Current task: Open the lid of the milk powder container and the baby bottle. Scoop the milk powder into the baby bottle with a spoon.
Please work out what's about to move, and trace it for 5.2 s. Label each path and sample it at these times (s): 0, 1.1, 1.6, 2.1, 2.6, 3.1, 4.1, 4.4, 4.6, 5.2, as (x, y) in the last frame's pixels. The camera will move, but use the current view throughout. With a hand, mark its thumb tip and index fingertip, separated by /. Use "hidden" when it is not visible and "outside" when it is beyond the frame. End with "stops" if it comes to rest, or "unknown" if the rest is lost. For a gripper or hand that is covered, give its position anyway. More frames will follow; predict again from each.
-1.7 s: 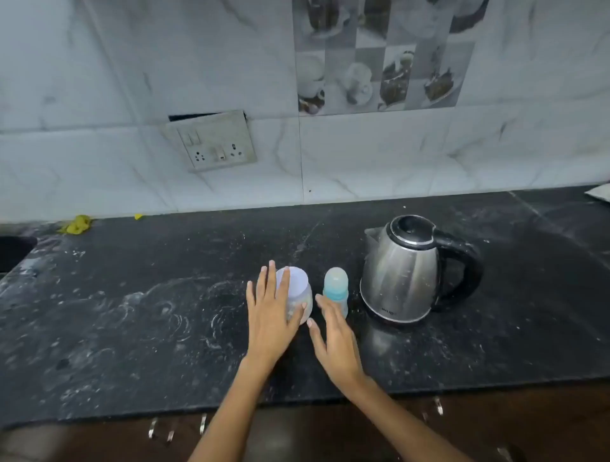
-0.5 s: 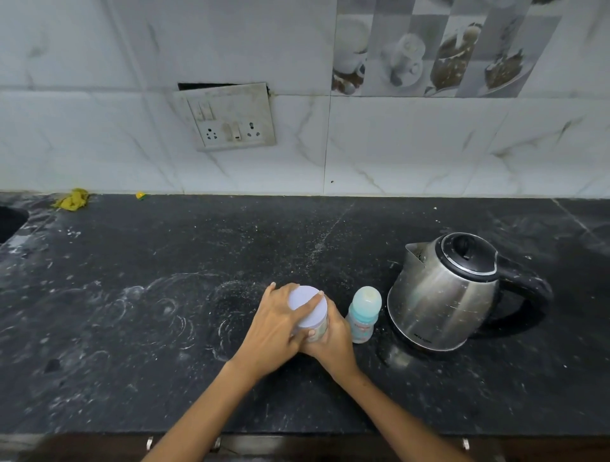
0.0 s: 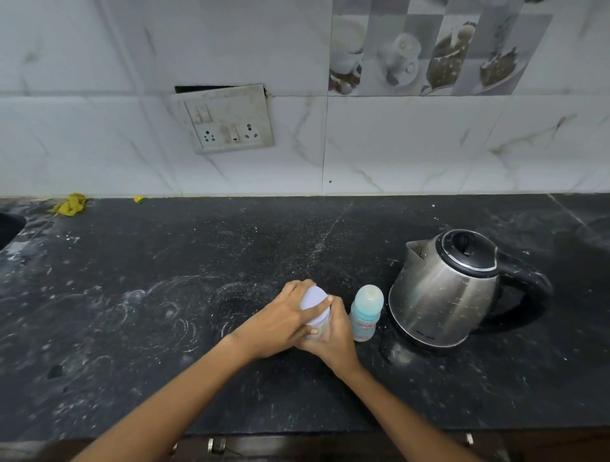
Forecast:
clear milk powder jar: (318, 326) (315, 323) (306, 312) stops
round lavender jar lid: (315, 304) (313, 297) (264, 354) (293, 385) (304, 384) stops
clear patterned baby bottle: (363, 326) (363, 326) (363, 326) (363, 326) (363, 327) (370, 325) (390, 320) stops
teal baby bottle cap with clear dome: (369, 301) (369, 301) (369, 301) (369, 301) (369, 301) (368, 305) (365, 339) (359, 388) (355, 384) (355, 384)
left hand: (317, 324)/(332, 295) (334, 298)/(303, 275) (281, 376)/(250, 339) (306, 405)/(289, 363) (364, 328)/(369, 279) (363, 319)/(380, 291) (374, 356)/(374, 323) (364, 403)/(377, 366) (383, 395)/(375, 354) (336, 334)/(298, 293)
right hand: (292, 338)/(319, 305) (282, 340)/(318, 301) (302, 352)/(334, 307) (333, 359)/(339, 331) (346, 334)/(371, 305) (349, 328)/(365, 306) (358, 343)/(375, 318) (378, 358)/(383, 342) (380, 350)/(382, 335) (355, 297)/(353, 284)

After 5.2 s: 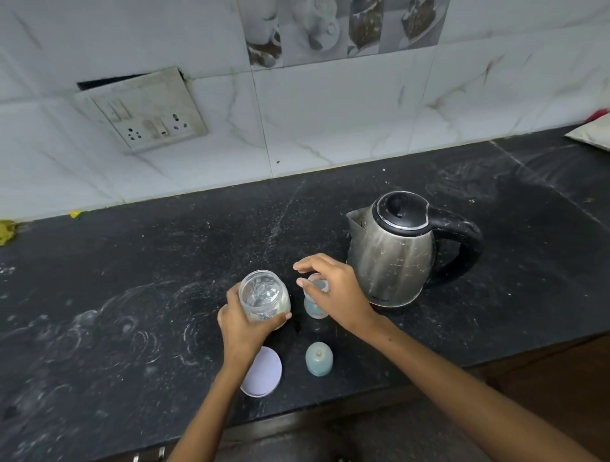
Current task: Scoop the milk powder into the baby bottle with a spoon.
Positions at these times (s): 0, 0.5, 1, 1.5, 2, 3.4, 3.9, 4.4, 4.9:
small mint plastic scoop: hidden (285, 311) (275, 316) (272, 306) (272, 298) (281, 284) (307, 280) (343, 282) (342, 283)
left hand: (292, 316)/(250, 283) (289, 331)/(262, 284) (288, 331)/(263, 282) (284, 335)/(266, 280) (279, 336)/(251, 280) (286, 331)/(253, 284) (285, 315)/(240, 277) (335, 314)/(301, 276) (332, 299)/(315, 271)
right hand: (302, 277)/(299, 265) (283, 309)/(276, 305) (294, 295)/(291, 305) (304, 301)/(295, 318) (290, 294)/(289, 288) (299, 282)/(299, 278) (327, 286)/(329, 281) (361, 291)/(363, 288) (357, 289)/(361, 284)

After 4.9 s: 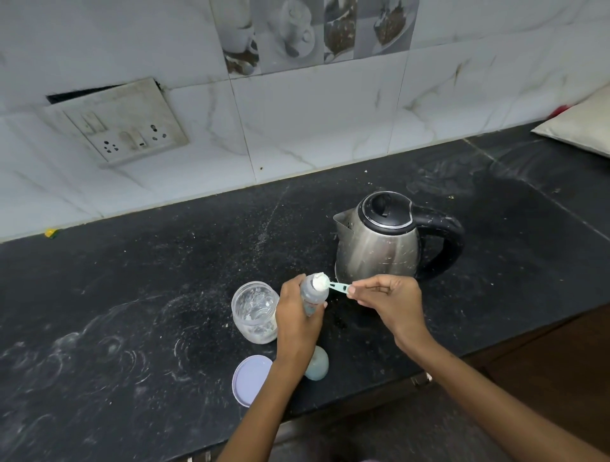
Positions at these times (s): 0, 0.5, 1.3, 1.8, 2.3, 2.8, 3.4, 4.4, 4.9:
clear patterned baby bottle: (314, 294) (322, 298) (321, 297) (324, 299) (327, 305) (322, 301) (321, 299) (323, 304) (324, 304)
small mint plastic scoop: (333, 285) (332, 289) (330, 288) (332, 289) (335, 294) (334, 281) (338, 284) (340, 278) (316, 272)
left hand: (324, 302)/(305, 275) (331, 306)/(320, 279) (330, 307)/(318, 277) (332, 311)/(320, 280) (334, 315)/(324, 285) (334, 309)/(317, 280) (330, 309)/(315, 280) (331, 313)/(316, 286) (310, 312)/(295, 289)
right hand: (348, 289)/(351, 284) (352, 290)/(344, 288) (344, 292)/(337, 290) (356, 292)/(345, 294) (361, 287)/(353, 293) (359, 283)/(352, 277) (362, 282)/(355, 280) (366, 281)/(361, 273) (330, 279)/(330, 270)

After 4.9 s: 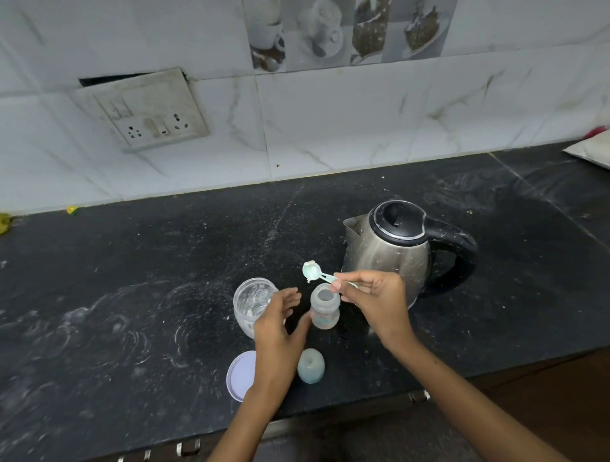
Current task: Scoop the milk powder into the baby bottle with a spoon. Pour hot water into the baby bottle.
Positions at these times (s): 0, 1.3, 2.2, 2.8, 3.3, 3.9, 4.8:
clear patterned baby bottle: (325, 308) (325, 308) (328, 304) (328, 296) (328, 293) (323, 293) (322, 294)
small mint plastic scoop: (322, 274) (262, 308) stops
steel electric kettle with black handle: (391, 253) (391, 253) (392, 260) (402, 263) (412, 264) (413, 266) (416, 268)
left hand: (311, 314)/(299, 289) (340, 322)/(310, 285) (347, 310)/(315, 288) (343, 305)/(319, 283) (341, 305)/(323, 278) stops
right hand: (335, 283)/(336, 275) (383, 299)/(382, 294) (433, 249)/(436, 217) (432, 238)/(427, 201) (431, 240)/(418, 201) (424, 245)/(406, 207) (427, 247)/(410, 208)

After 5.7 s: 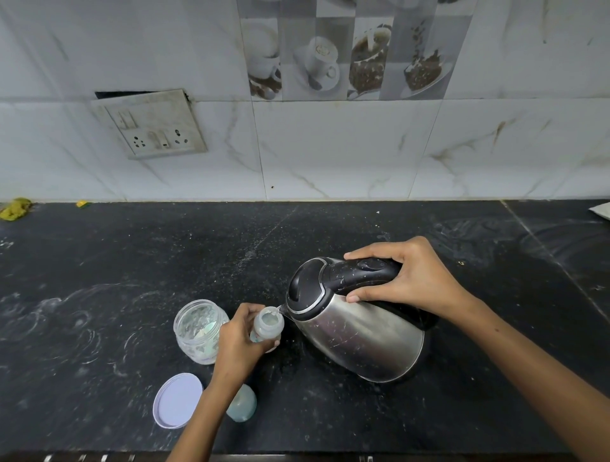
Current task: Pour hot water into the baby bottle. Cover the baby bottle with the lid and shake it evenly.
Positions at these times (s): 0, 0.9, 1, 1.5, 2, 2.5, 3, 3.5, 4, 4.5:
clear patterned baby bottle: (267, 328) (264, 329) (264, 330) (267, 331) (272, 328) (267, 342) (208, 375) (222, 396) (245, 391) (240, 394)
teal baby bottle cap with clear dome: (242, 404) (242, 404) (242, 404) (242, 404) (242, 404) (242, 404) (242, 404) (281, 364) (259, 363) (268, 351)
steel electric kettle with black handle: (352, 320) (347, 321) (347, 321) (349, 322) (345, 311) (340, 305) (335, 305) stops
left hand: (278, 343)/(266, 314) (275, 347)/(262, 316) (276, 346)/(262, 316) (278, 346)/(263, 315) (284, 344)/(266, 313) (280, 359)/(261, 326) (227, 393)/(202, 355) (234, 415)/(217, 377) (262, 405)/(252, 369) (259, 400)/(258, 367)
right hand: (349, 301)/(344, 256) (339, 302)/(333, 258) (339, 302)/(333, 258) (344, 303)/(338, 259) (370, 295)/(378, 255) (376, 302)/(390, 276) (250, 404)/(258, 366) (259, 382)/(271, 348) (238, 385)/(239, 346) (222, 366)/(260, 345)

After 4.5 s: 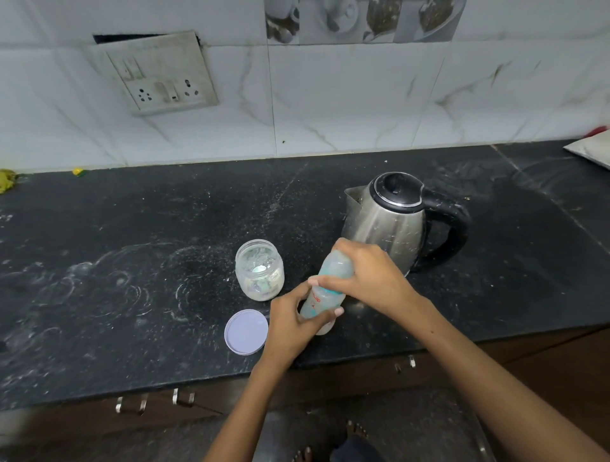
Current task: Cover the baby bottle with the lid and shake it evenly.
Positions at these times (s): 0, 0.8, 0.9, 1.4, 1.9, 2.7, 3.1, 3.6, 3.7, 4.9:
clear patterned baby bottle: (320, 307) (329, 284) (329, 286) (333, 287) (328, 292) (324, 290) (329, 301) (328, 295) (337, 294) (351, 300)
teal baby bottle cap with clear dome: (335, 271) (313, 236) (319, 234) (320, 238) (320, 240) (323, 236) (325, 246) (326, 240) (341, 239) (376, 255)
left hand: (341, 308)/(330, 285) (332, 258)/(304, 212) (328, 258)/(312, 211) (331, 258)/(327, 208) (322, 265)/(323, 212) (324, 264)/(330, 206) (320, 274)/(337, 211) (335, 267)/(336, 200) (324, 257)/(324, 195) (315, 289)/(322, 261)
right hand: (310, 280)/(334, 263) (313, 290)/(326, 243) (320, 291)/(326, 248) (326, 292)/(323, 248) (324, 294)/(320, 256) (321, 295)/(318, 250) (327, 300)/(316, 255) (327, 297)/(321, 251) (336, 296)/(331, 251) (350, 304)/(389, 229)

